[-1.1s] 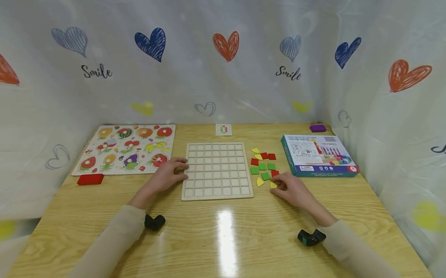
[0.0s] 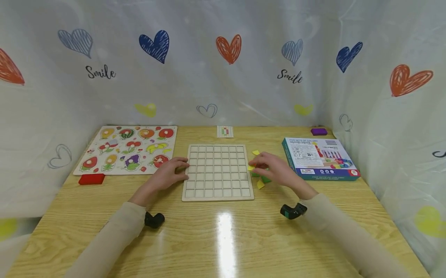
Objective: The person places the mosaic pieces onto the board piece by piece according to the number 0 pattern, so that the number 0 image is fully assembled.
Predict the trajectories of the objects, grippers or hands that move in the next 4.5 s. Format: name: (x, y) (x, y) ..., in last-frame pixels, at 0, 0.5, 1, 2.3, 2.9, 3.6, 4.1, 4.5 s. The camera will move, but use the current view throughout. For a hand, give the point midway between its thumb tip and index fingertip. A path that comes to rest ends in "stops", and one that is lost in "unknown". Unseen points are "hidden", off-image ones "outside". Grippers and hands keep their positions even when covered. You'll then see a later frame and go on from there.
yellow quarter-circle mosaic piece: (251, 168) (216, 156) (209, 155) stops
right hand: (249, 169) (215, 156) (207, 154) (208, 155) (212, 152) (260, 158) (264, 159) (260, 159)

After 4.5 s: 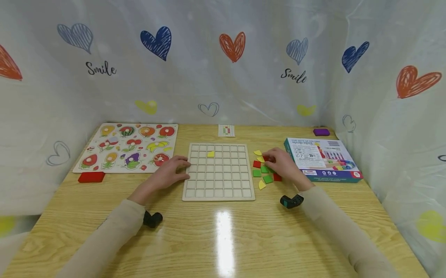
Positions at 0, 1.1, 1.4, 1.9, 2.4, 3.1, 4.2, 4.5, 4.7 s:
yellow quarter-circle mosaic piece: (261, 159) (264, 160) (263, 162) (264, 161) (265, 160) (244, 158) (225, 155) stops
right hand: (262, 159) (260, 161) (262, 162) (263, 162) (263, 160) (240, 158) (223, 154) stops

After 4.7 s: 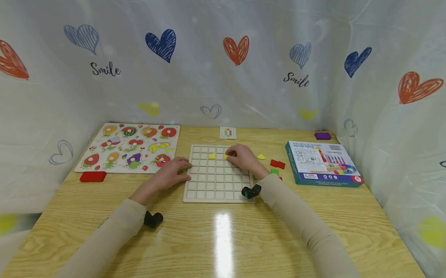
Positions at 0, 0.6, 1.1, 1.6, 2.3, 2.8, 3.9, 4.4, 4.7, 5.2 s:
red square mosaic piece: (281, 178) (281, 178) (281, 178) (281, 178) (277, 182) (277, 182) (277, 181) (276, 175) (265, 168) (233, 157)
right hand: (224, 156) (227, 155) (264, 157) (277, 174) (276, 182) (276, 183) (276, 182) (275, 175) (264, 169) (232, 156)

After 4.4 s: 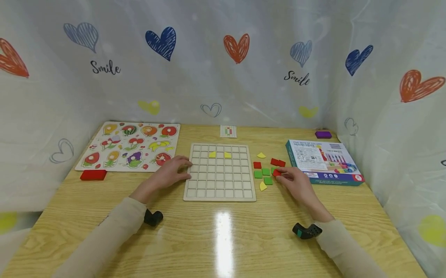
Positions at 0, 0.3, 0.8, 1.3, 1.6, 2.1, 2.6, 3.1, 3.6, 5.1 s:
red square mosaic piece: (277, 174) (266, 167) (233, 155) (220, 154) stops
red square mosaic piece: (282, 164) (282, 164) (282, 164) (282, 164) (282, 164) (282, 164) (282, 164) (282, 164) (282, 164) (279, 176)
right hand: (275, 174) (264, 168) (232, 155) (218, 154) (219, 154) (218, 154) (234, 153) (269, 163) (276, 169) (279, 174)

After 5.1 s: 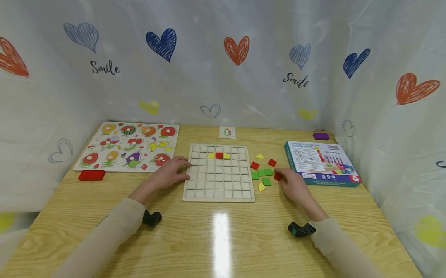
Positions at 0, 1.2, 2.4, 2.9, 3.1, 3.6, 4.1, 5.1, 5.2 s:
red square mosaic piece: (278, 177) (277, 179) (232, 161) (227, 161) stops
right hand: (277, 175) (277, 179) (231, 161) (226, 161) (226, 161) (226, 161) (226, 162) (256, 157) (261, 157)

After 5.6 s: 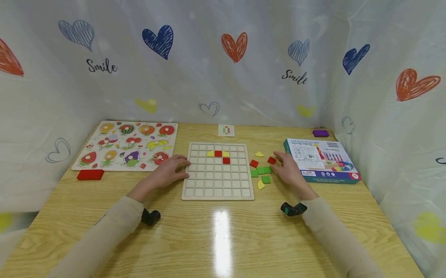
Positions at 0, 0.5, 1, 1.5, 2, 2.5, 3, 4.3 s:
red square mosaic piece: (272, 161) (271, 161) (270, 162) (271, 164) (271, 164) (271, 159) (257, 162) (235, 169)
right hand: (271, 158) (271, 161) (270, 163) (272, 164) (270, 164) (270, 160) (257, 163) (234, 168)

